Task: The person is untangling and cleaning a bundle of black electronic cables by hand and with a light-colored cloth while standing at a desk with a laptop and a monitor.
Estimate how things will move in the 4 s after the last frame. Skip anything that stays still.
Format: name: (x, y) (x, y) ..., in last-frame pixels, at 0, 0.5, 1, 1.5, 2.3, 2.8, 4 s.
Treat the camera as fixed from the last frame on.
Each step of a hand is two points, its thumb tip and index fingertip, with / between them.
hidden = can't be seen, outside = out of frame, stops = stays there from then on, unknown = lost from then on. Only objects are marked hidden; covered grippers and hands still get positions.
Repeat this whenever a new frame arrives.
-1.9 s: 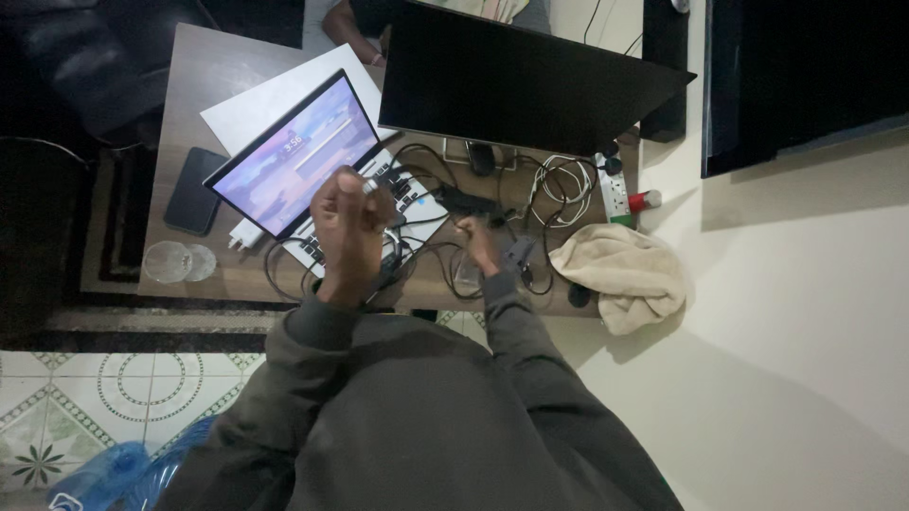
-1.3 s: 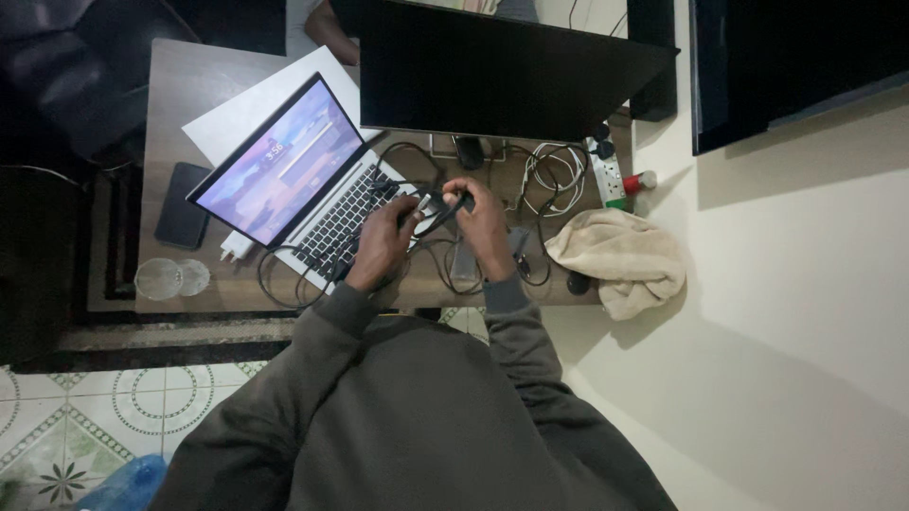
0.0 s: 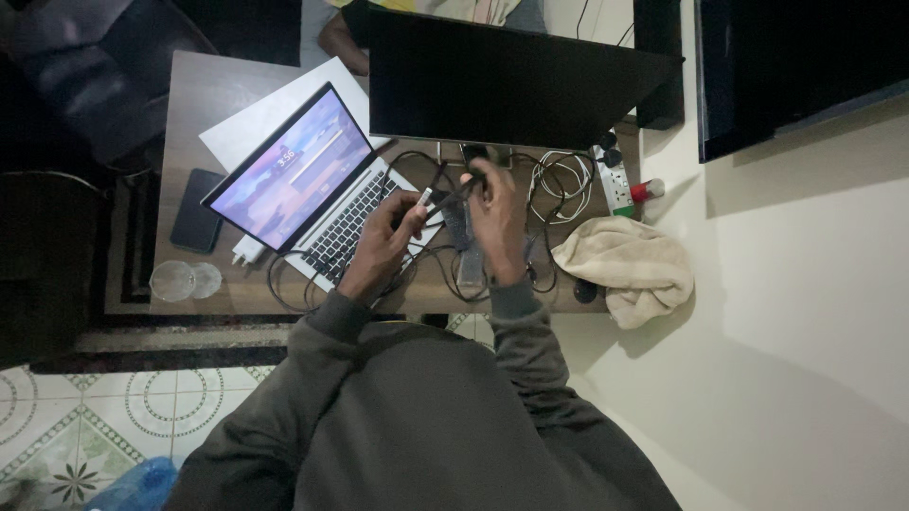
black power cord with white tag: (449, 199) (482, 176) (491, 151) (431, 188) (451, 181) (486, 180) (480, 194)
left hand: (421, 213)/(425, 214) (399, 211)/(410, 211) (444, 240)/(454, 249) (427, 212)/(443, 216) (442, 231)/(455, 234) (457, 237)/(459, 242) (433, 205)/(439, 222)
right hand: (471, 175)/(486, 157) (509, 166)/(484, 163) (556, 148)/(538, 138) (464, 186)/(443, 182) (467, 177)/(446, 165) (518, 161)/(493, 138) (486, 180)/(480, 169)

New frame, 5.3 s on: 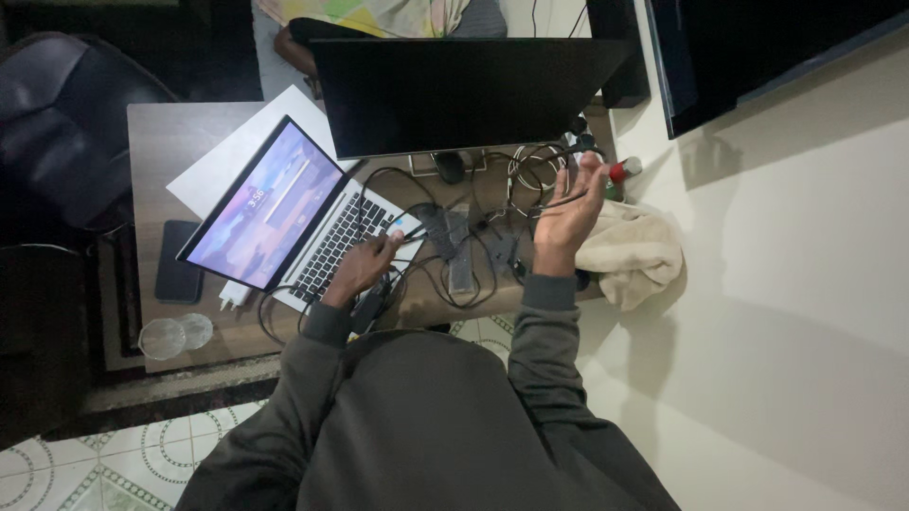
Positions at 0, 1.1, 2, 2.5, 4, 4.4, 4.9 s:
black power cord with white tag: (504, 213) (516, 214) (460, 217) (526, 203) (529, 217) (525, 230) (525, 230)
left hand: (396, 235)/(392, 253) (410, 265)/(415, 280) (423, 241)/(439, 241) (497, 266)/(503, 239) (478, 258)/(486, 253) (427, 240)/(436, 229) (359, 233)/(368, 233)
right hand: (603, 174)/(588, 163) (651, 158)/(626, 135) (425, 235)/(429, 212) (520, 214)/(516, 204) (503, 228)/(516, 219) (428, 234)/(418, 225) (379, 270)/(376, 275)

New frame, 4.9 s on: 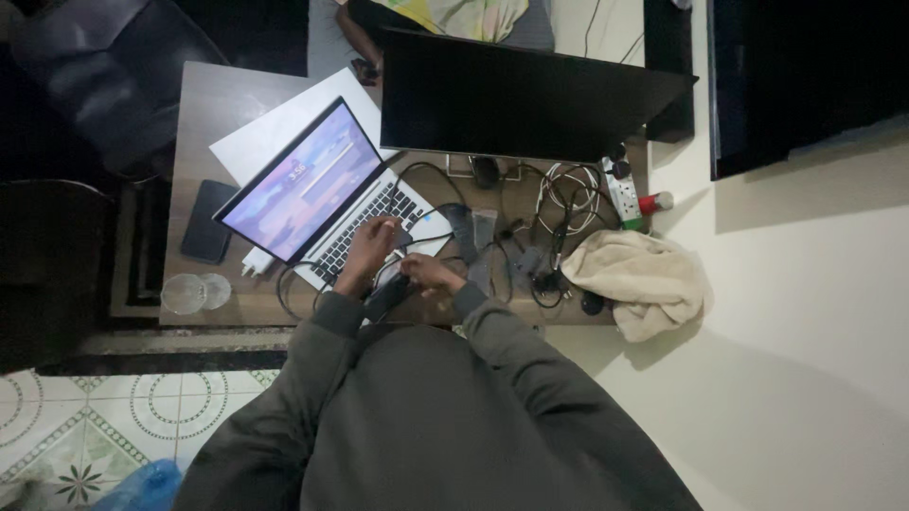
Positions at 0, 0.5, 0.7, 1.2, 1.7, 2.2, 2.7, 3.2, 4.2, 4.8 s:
black power adapter with cables: (386, 292) (389, 289) (388, 286) (398, 248) (401, 221) (385, 219) (369, 196) (398, 203) (425, 184) (400, 139)
left hand: (394, 218)/(401, 220) (394, 227)/(401, 227) (395, 231)/(401, 229) (394, 231)/(400, 237) (408, 230)/(409, 226) (363, 210)/(401, 213) (375, 187)/(383, 195) (416, 221)/(408, 188) (442, 205)/(423, 152) (445, 160)/(393, 84)
right hand: (403, 259)/(398, 264) (403, 265)/(410, 267) (407, 258)/(407, 264) (411, 233)/(409, 227) (442, 200)/(444, 178) (417, 237)/(400, 247) (438, 204)/(427, 186) (473, 177)/(464, 155) (453, 195)/(436, 165) (425, 239)/(424, 226)

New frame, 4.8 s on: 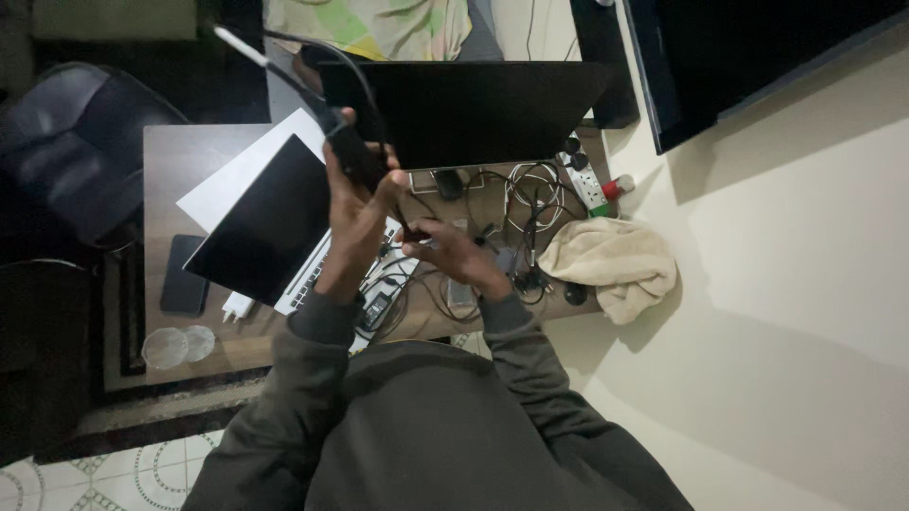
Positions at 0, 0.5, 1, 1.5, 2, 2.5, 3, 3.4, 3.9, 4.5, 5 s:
black power adapter with cables: (357, 156) (365, 159) (306, 146) (157, 148) (285, 158) (336, 164) (340, 169) (342, 177) (347, 185) (342, 180) (337, 181)
left hand: (405, 171)/(346, 111) (413, 180)/(353, 105) (363, 166)/(292, 108) (262, 140)/(164, 118) (346, 165)/(251, 126) (388, 175)/(331, 134) (386, 183)/(336, 147) (385, 190)/(338, 156) (387, 197)/(342, 160) (384, 192)/(335, 153) (380, 193)/(333, 158)
right hand: (404, 252)/(401, 241) (422, 225)/(411, 220) (438, 226)/(428, 218) (401, 283)/(400, 287) (421, 246)/(416, 264) (480, 222)/(473, 242) (470, 241)/(466, 257) (451, 271)/(449, 284) (410, 318)/(428, 298) (430, 304)/(439, 297) (424, 260)/(426, 263)

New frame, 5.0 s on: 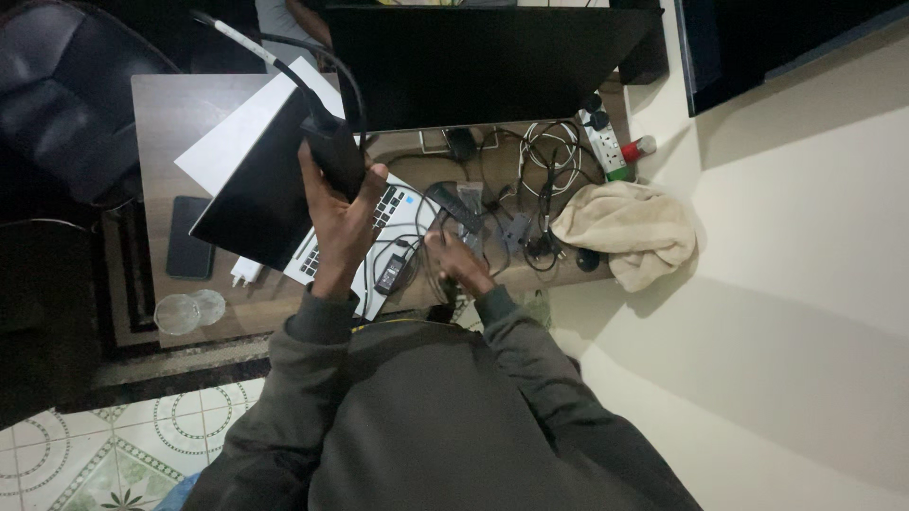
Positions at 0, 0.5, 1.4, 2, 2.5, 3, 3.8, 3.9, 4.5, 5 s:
black power adapter with cables: (335, 156) (388, 172) (380, 172) (346, 151) (304, 142) (329, 92) (436, 138) (437, 140) (448, 206) (479, 211)
left hand: (382, 170)/(330, 130) (426, 194)/(389, 148) (430, 188)/(414, 159) (386, 172)/(388, 136) (371, 165)/(332, 108) (407, 137)/(377, 40) (485, 182)/(473, 109) (484, 183)/(473, 111) (455, 194)/(444, 147) (486, 212)/(498, 180)
right hand: (430, 234)/(433, 236) (472, 179)/(460, 167) (443, 213)/(427, 194) (546, 184)/(509, 179) (470, 195)/(481, 178) (482, 212)/(487, 208) (470, 224)/(466, 206) (472, 223)/(466, 207) (635, 173)/(615, 164) (559, 169)/(569, 150)

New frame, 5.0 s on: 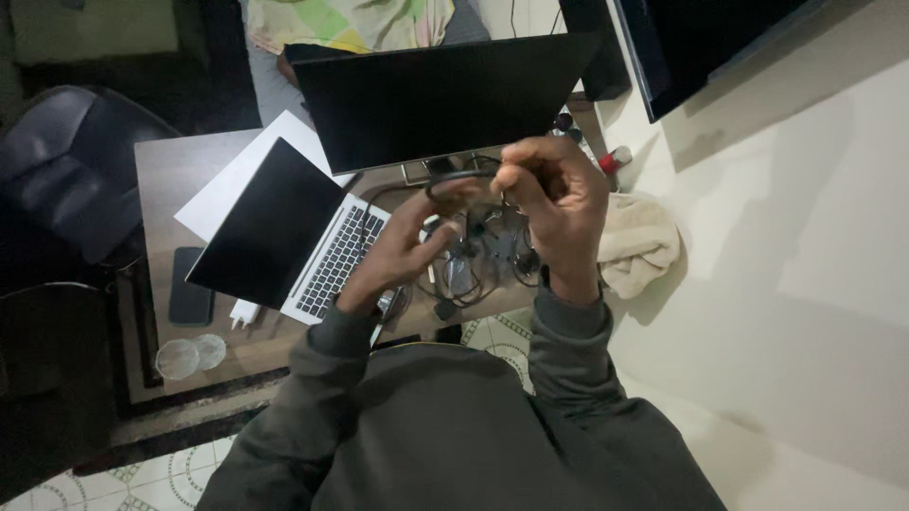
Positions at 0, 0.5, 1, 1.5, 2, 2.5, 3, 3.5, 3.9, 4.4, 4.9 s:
black power adapter with cables: (443, 224) (467, 220) (466, 217) (429, 225) (423, 258) (496, 225) (504, 230) (479, 216) (438, 201) (407, 194) (310, 172)
left hand: (454, 225)/(465, 194) (484, 238)/(496, 219) (466, 209)/(475, 225) (392, 162)/(412, 188) (327, 148)/(352, 159) (400, 207)/(436, 233) (452, 226)/(451, 179) (444, 205)/(460, 204) (447, 209)/(437, 173) (420, 192)/(427, 179) (329, 171)/(324, 145)
right hand: (502, 175)/(511, 157) (472, 174)/(492, 137) (502, 180)/(487, 163) (430, 246)/(423, 222) (423, 259)/(415, 249) (491, 234)/(483, 200) (494, 256)/(481, 220) (480, 192)/(479, 164) (455, 183)/(453, 162) (472, 195)/(453, 177) (461, 265)/(455, 262)

